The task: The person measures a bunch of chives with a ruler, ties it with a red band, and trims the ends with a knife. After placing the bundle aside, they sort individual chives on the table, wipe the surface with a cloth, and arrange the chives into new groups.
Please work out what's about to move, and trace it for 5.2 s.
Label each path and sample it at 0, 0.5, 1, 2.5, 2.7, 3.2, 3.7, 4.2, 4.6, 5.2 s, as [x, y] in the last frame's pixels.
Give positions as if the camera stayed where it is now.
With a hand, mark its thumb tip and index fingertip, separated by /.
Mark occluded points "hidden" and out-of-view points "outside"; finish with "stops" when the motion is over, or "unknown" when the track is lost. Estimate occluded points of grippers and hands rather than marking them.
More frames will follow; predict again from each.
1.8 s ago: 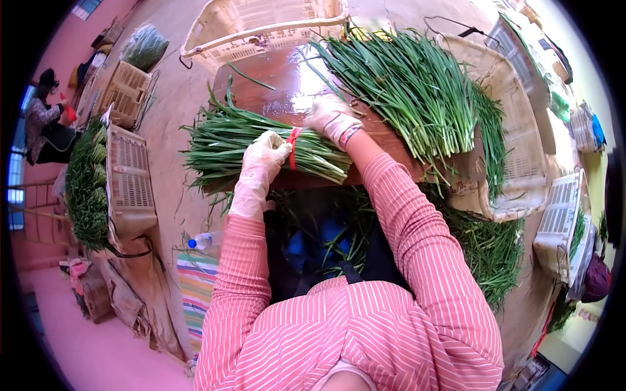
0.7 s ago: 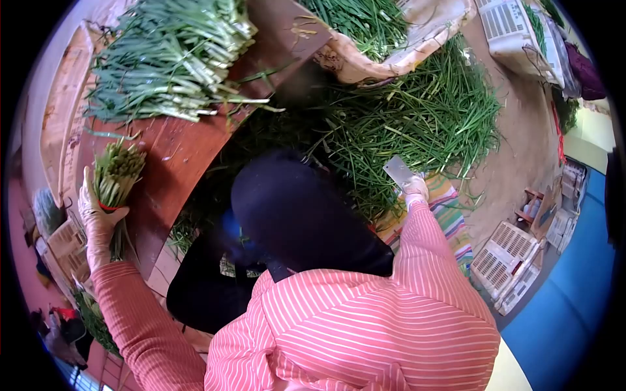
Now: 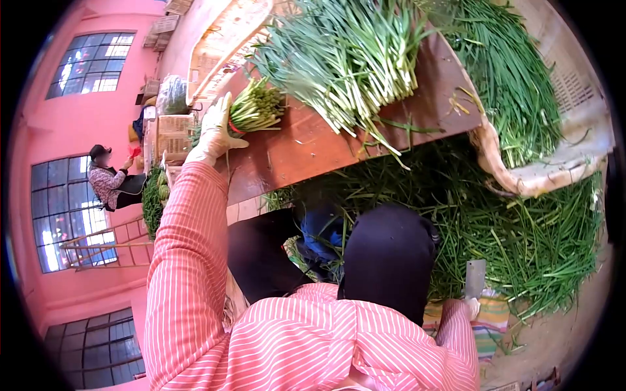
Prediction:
chive bundle with red band: [236, 119] [222, 135] [220, 176] [224, 166] [223, 166] [224, 164] [226, 161] [228, 161] [223, 168] [167, 279]
broad-bladed knife: [474, 282] [467, 323] [436, 163] [256, 134] [262, 138] [254, 119] [257, 122] [251, 114] [468, 214] hidden
left hand: [243, 142]/[229, 92] [241, 150]/[227, 107] [263, 176]/[232, 116] [261, 147]/[249, 125] [261, 148]/[249, 125] [261, 148]/[249, 126] [262, 147]/[248, 125] [264, 147]/[248, 120] [260, 153]/[239, 126] [174, 288]/[148, 241]
right hand: [468, 305]/[472, 304] [469, 313]/[466, 322] [400, 240]/[408, 242] [270, 156]/[279, 150] [272, 157]/[282, 154] [273, 142]/[284, 141] [276, 143]/[285, 142] [272, 136]/[283, 132] [457, 257]/[467, 244] [232, 285]/[226, 210]

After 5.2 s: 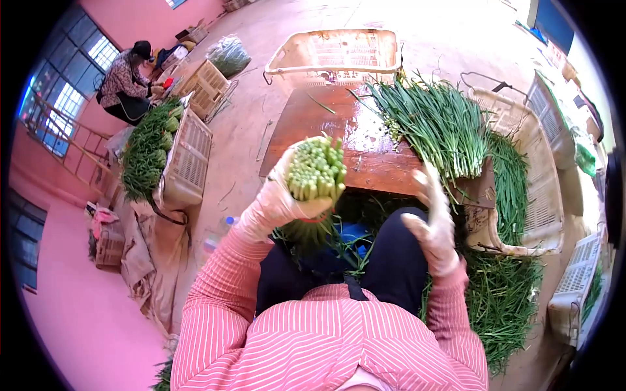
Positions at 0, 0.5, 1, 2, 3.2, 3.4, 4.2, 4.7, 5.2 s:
chive bundle with red band: [313, 191] [244, 276] [161, 267] [174, 228] [215, 167] [182, 164] [174, 320] [217, 385] [230, 387]
left hand: [333, 202]/[324, 142] [298, 251]/[284, 210] [184, 245]/[213, 232] [159, 230]/[171, 209] [221, 198]/[194, 182] [175, 219]/[146, 178] [203, 316]/[191, 316] [219, 380]/[232, 387] [233, 386]/[245, 390]
right hand: [402, 223]/[431, 173] [257, 233]/[245, 212] [214, 311]/[184, 310] [207, 264]/[203, 212] [230, 145]/[221, 146] [194, 128]/[195, 123] [182, 321]/[174, 313] [202, 255]/[203, 242] [252, 229]/[252, 221]

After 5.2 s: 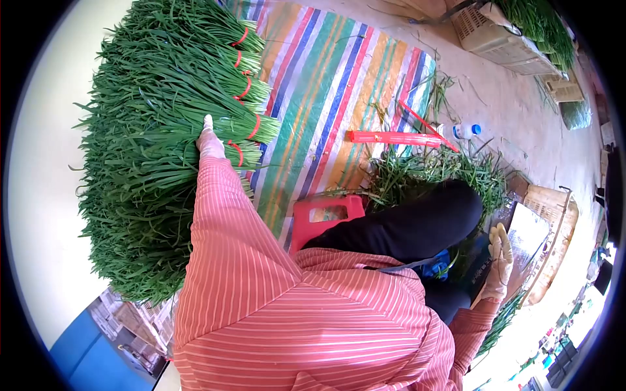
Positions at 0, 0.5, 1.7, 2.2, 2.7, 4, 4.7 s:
left hand: [205, 115]/[202, 126] [207, 117]/[209, 126] [229, 170]/[235, 172] [236, 154]/[243, 156] [262, 177]/[265, 186] [491, 315]/[499, 307] [467, 339]/[473, 341]
right hand: [498, 238]/[500, 226] [486, 242]/[488, 230] [469, 249]/[471, 239] [459, 249]/[465, 240] [458, 258]/[465, 250] [474, 326]/[481, 348] [471, 332]/[481, 345]

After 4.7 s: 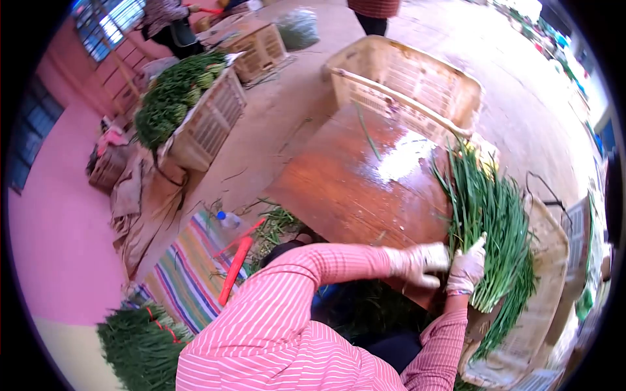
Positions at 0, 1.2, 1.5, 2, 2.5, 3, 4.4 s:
handful of loose chives: [464, 210] [423, 196] [420, 196] [417, 196] [421, 197] [436, 201] [424, 224]
left hand: [436, 283]/[449, 270] [391, 285]/[387, 278] [392, 262]/[388, 264] [159, 324]/[153, 328] [185, 265]/[170, 254] [385, 234]/[387, 213] [397, 258]/[395, 268]
right hand: [458, 251]/[489, 233] [411, 251]/[453, 229] [406, 248]/[443, 228] [413, 235]/[438, 217] [406, 243]/[442, 226] [424, 235]/[439, 227] [380, 284]/[389, 287]

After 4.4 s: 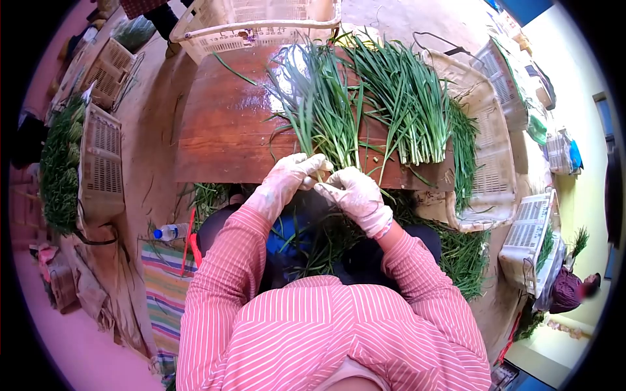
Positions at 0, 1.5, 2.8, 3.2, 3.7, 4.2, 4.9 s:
handful of loose chives: [325, 112] [325, 112] [347, 80] [332, 110] stops
small bunch of a few chives: hidden [242, 138] [240, 124] [250, 136] [255, 130] [280, 132] [272, 133]
left hand: [321, 157]/[325, 168] [232, 126]/[253, 127] [257, 132]/[270, 126] [268, 134]/[276, 133] [272, 133]/[282, 130] [292, 137]/[309, 141] [288, 140]/[301, 144]
right hand: [320, 189]/[331, 187] [382, 144]/[381, 140] [351, 126]/[373, 99] [380, 134]/[391, 117] [361, 149]/[371, 155] [329, 186]/[334, 183] [318, 198]/[320, 201]

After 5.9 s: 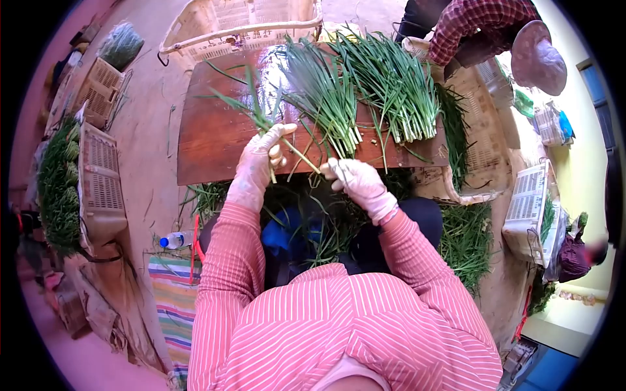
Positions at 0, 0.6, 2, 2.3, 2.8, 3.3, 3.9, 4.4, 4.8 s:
small bunch of a few chives: [264, 125] [247, 121] [245, 118] [274, 126] [282, 121] [249, 125] [258, 115] [276, 124] [269, 122]
left hand: [279, 126]/[291, 130] [265, 122]/[280, 119] [265, 120]/[279, 116] [292, 133]/[313, 136] [306, 140]/[322, 141] [266, 132]/[278, 132] [278, 127]/[290, 126] [294, 132]/[311, 134] [289, 130]/[303, 129]
right hand: [331, 166]/[325, 178] [340, 129]/[356, 131] [352, 123]/[359, 130] [320, 169]/[327, 173] [324, 159]/[315, 166] [335, 195]/[347, 196] [361, 120]/[371, 125] [319, 176]/[331, 175] [330, 144]/[334, 133]

